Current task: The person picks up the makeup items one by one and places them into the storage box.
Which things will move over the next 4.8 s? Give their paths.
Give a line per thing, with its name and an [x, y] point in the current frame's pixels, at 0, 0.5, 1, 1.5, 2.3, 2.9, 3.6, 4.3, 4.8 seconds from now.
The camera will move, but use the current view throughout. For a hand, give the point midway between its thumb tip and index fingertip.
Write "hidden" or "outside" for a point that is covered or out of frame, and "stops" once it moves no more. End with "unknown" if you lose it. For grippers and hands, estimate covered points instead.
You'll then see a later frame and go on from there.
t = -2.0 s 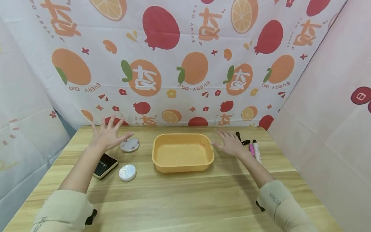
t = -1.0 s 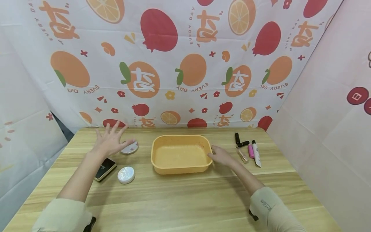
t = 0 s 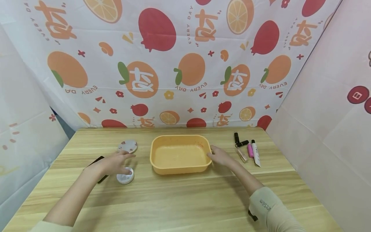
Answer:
small round white compact: [125, 175] [125, 175] [125, 175] [127, 177] [129, 173] [131, 168] [133, 164] [135, 162] [135, 161]
left hand: [123, 166] [121, 172] [123, 177] [121, 181] [122, 179] [124, 172] [126, 168] [128, 166] [129, 165]

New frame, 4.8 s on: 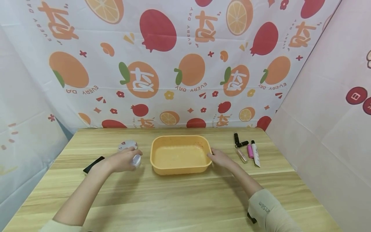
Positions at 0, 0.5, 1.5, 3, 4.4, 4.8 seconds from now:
small round white compact: [135, 160] [136, 159] [138, 157] [143, 155] [147, 153] [149, 152]
left hand: [129, 164] [129, 163] [131, 160] [137, 158] [141, 156] [143, 156]

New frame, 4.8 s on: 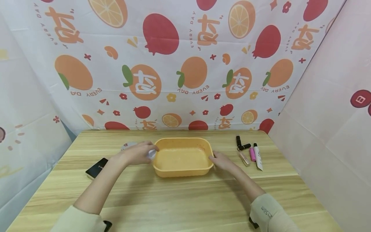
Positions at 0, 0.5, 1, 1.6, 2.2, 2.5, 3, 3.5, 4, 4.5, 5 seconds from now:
small round white compact: [151, 154] [154, 153] [156, 153] [158, 152] [160, 151] [160, 151] [161, 152] [164, 155] [165, 157] stops
left hand: [145, 157] [148, 155] [150, 155] [152, 155] [154, 154] [154, 154] [155, 155] [158, 159] stops

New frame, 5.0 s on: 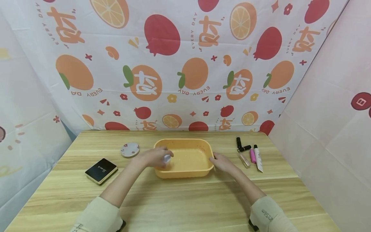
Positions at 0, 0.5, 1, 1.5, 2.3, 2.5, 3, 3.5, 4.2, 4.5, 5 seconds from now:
left hand: [159, 162] [158, 164] [158, 163] [158, 161] [153, 153] [151, 150] [146, 146] [138, 144] [130, 146] [128, 146] [125, 149]

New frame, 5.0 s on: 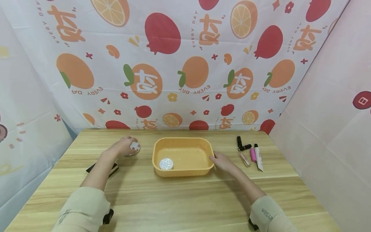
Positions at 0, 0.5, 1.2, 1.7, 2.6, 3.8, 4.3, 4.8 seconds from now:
round gray compact with red pattern: [132, 148] [132, 148] [133, 148] [133, 148] [134, 148] [136, 145] [138, 145] [141, 148]
left hand: [126, 147] [128, 147] [127, 148] [128, 149] [129, 151] [130, 148] [133, 148] [135, 151]

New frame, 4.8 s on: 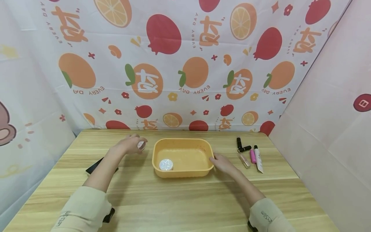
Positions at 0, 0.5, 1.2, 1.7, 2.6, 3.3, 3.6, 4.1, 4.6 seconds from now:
round gray compact with red pattern: [140, 145] [141, 143] [145, 132] [148, 132] [150, 135] [154, 135] [157, 134] [159, 135] [161, 136]
left hand: [134, 148] [135, 146] [139, 134] [143, 134] [144, 139] [148, 138] [150, 138] [153, 138] [155, 139]
right hand: [200, 156] [200, 156] [196, 149] stops

